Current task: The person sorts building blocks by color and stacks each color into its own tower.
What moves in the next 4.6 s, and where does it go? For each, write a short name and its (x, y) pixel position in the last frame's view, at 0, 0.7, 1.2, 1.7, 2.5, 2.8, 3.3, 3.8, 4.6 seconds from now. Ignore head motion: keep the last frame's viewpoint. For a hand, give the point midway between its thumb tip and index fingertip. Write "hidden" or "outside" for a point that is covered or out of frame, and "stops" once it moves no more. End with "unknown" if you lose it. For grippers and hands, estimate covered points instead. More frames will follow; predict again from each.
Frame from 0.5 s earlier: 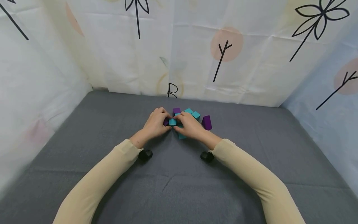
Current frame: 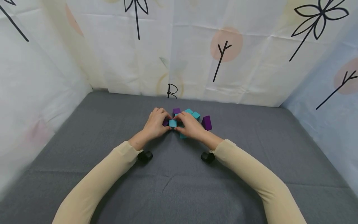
teal cube: (173, 124) (172, 122) (169, 124) (164, 130) (155, 136) stops
left hand: (170, 124) (169, 123) (167, 126) (161, 131) (151, 138) stops
right hand: (173, 124) (171, 122) (169, 124) (163, 131) (155, 138) (154, 138) (159, 132) (171, 120) (175, 118)

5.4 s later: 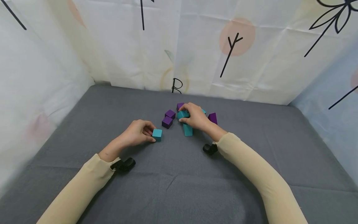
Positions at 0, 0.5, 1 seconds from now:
teal cube: (182, 115) (178, 116) (175, 118)

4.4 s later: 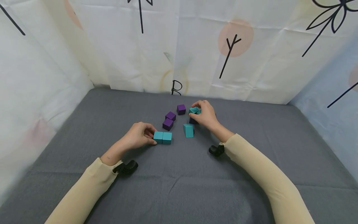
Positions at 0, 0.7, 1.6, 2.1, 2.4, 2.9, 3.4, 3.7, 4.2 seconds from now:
teal cube: (194, 111) (194, 110) (194, 105) (191, 104) (186, 107) (176, 114) (168, 122) (165, 126) (160, 130)
right hand: (190, 111) (192, 109) (192, 104) (189, 102) (184, 106) (173, 114) (165, 122) (162, 126) (157, 131)

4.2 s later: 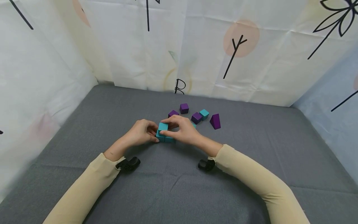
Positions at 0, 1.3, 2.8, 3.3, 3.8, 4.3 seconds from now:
right hand: (160, 129) (165, 125) (197, 115) (201, 113) stops

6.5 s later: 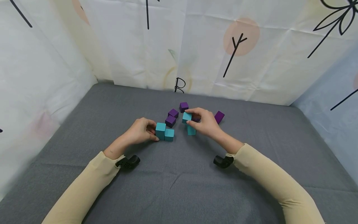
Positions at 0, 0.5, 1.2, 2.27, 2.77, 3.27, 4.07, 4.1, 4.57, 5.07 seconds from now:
teal cube: (187, 118) (179, 123) (172, 128) (170, 129) stops
right hand: (186, 117) (178, 123) (170, 128) (168, 129) (171, 128) (181, 125) (187, 126) (187, 126) stops

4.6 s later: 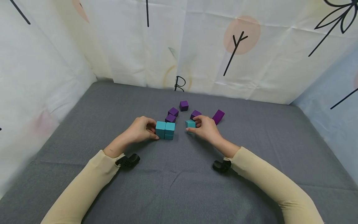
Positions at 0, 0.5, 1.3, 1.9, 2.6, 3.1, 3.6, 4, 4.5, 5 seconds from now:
teal triangular block: (191, 125) (189, 125) (185, 121) (178, 119) (169, 122) (166, 123) stops
right hand: (189, 125) (189, 127) (187, 122) (180, 120) (170, 122) (167, 123) (167, 124) (167, 124) (169, 125) (178, 112)

